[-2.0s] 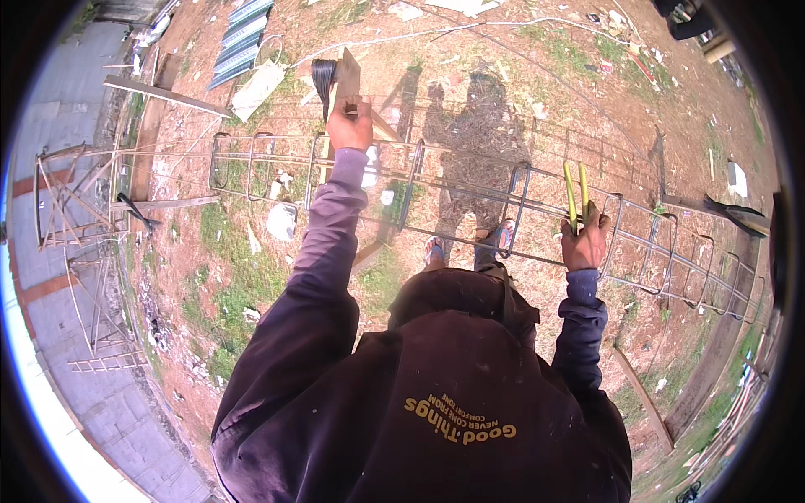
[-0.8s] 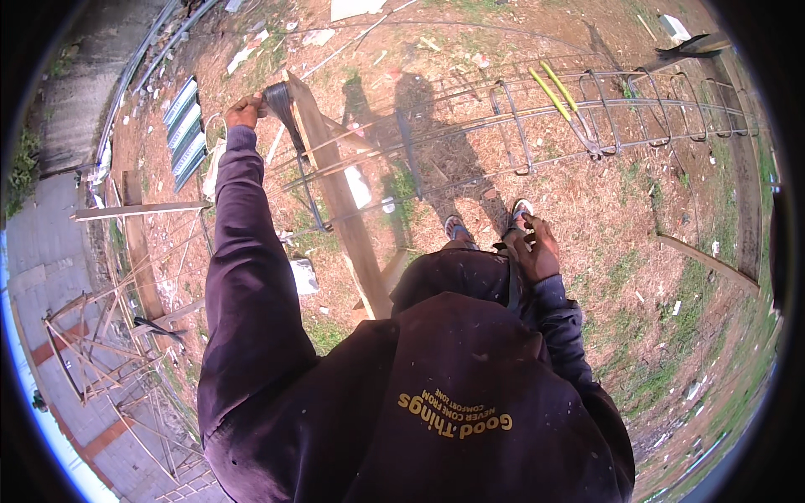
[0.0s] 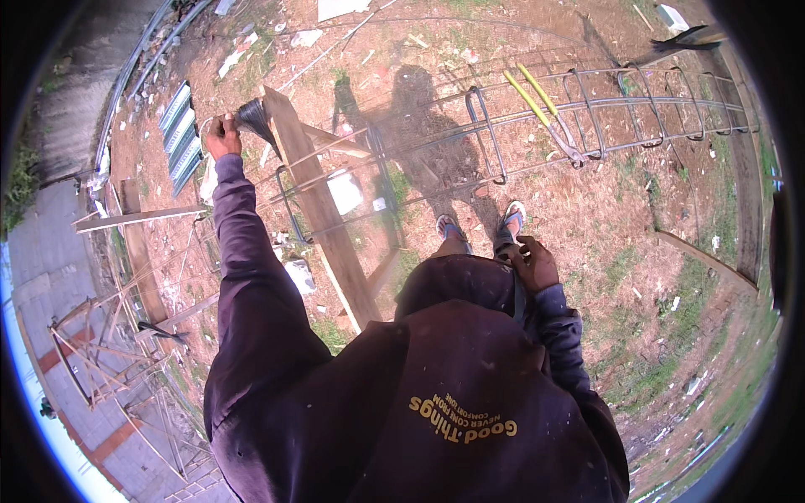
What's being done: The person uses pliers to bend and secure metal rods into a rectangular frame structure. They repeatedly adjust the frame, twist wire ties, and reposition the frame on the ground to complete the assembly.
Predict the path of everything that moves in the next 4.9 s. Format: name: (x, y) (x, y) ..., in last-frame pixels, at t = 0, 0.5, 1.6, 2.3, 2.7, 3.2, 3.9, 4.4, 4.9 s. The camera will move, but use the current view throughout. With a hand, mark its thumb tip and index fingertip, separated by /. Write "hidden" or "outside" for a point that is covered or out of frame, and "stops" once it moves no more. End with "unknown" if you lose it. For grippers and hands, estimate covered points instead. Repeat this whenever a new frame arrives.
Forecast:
thin piece of tie wire: hidden hidden hidden hidden (481, 214) (515, 177) (462, 189) hidden hidden
right hand: (513, 255)/(519, 240) (514, 249)/(521, 234) (516, 253)/(521, 239) (520, 230)/(509, 221) (485, 170)/(463, 170) (531, 157)/(515, 186) (471, 165)/(466, 193) (345, 217)/(354, 238) (291, 278)/(308, 285)

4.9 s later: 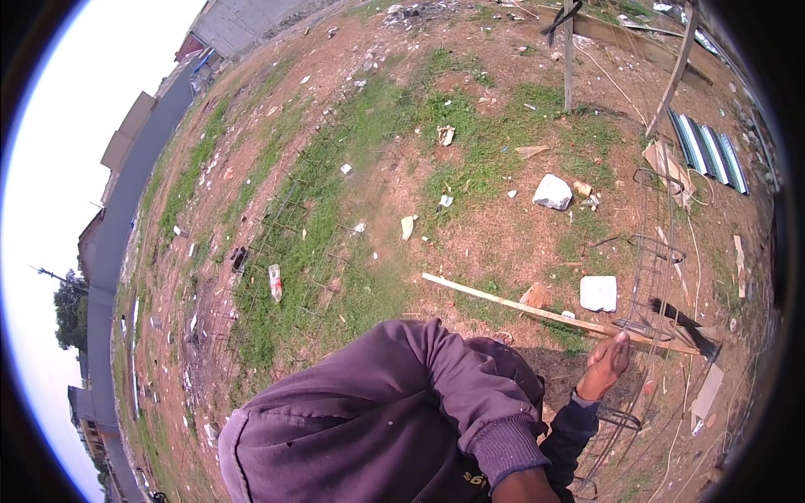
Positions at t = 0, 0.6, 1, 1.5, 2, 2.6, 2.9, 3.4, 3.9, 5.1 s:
thin piece of tie wire: hidden hidden hidden (616, 422) (620, 428) (629, 442) (629, 419) (641, 404) (662, 408) (663, 403)
left hand: outside outside outside (645, 438)/(648, 445) (651, 416)/(657, 411) (542, 377)/(531, 383) (667, 391)/(661, 382) (704, 365)/(703, 378) (727, 354)/(727, 365) (723, 358)/(722, 370)
right hand: (626, 335)/(607, 332) (626, 406)/(610, 401) (626, 430)/(610, 423) (623, 445)/(609, 436) (630, 446)/(615, 438) (623, 455)/(629, 446) (616, 444)/(624, 434) (607, 438)/(610, 422) (598, 449)/(602, 445) (580, 459)/(566, 452)

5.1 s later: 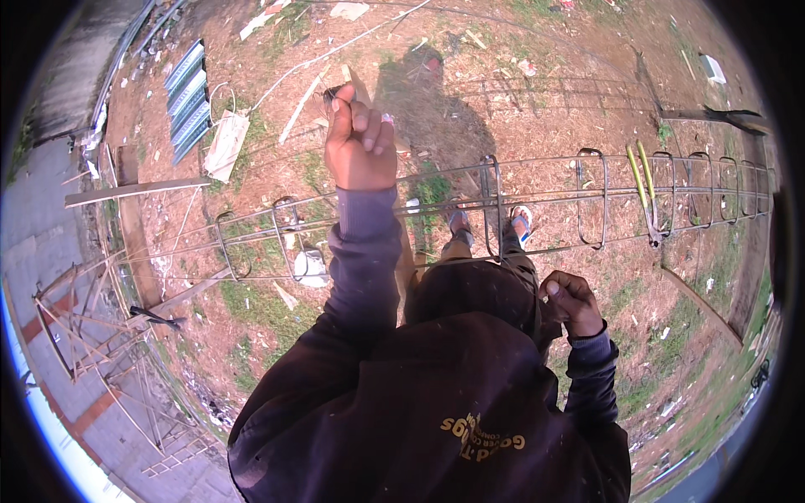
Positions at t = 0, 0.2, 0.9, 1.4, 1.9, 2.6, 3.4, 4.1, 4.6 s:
thin piece of tie wire: (447, 207) (456, 201) (478, 198) (490, 174) (521, 176) (455, 159) (486, 163) (489, 160) (489, 167)
left hand: (331, 102)/(348, 88) (335, 99)/(352, 86) (332, 92)/(349, 82) (424, 112)/(443, 109) (503, 158)/(484, 136) (437, 140)/(426, 155) (485, 151)/(487, 145) (485, 156)/(481, 150) (484, 155)/(479, 152)
right hand: (554, 279)/(547, 301) (597, 287)/(579, 301) (597, 275)/(585, 292) (538, 208)/(562, 161) (551, 186)/(546, 190) (487, 176)/(487, 167) (483, 182)/(491, 182) (494, 159)/(505, 152) (494, 182)/(493, 178)

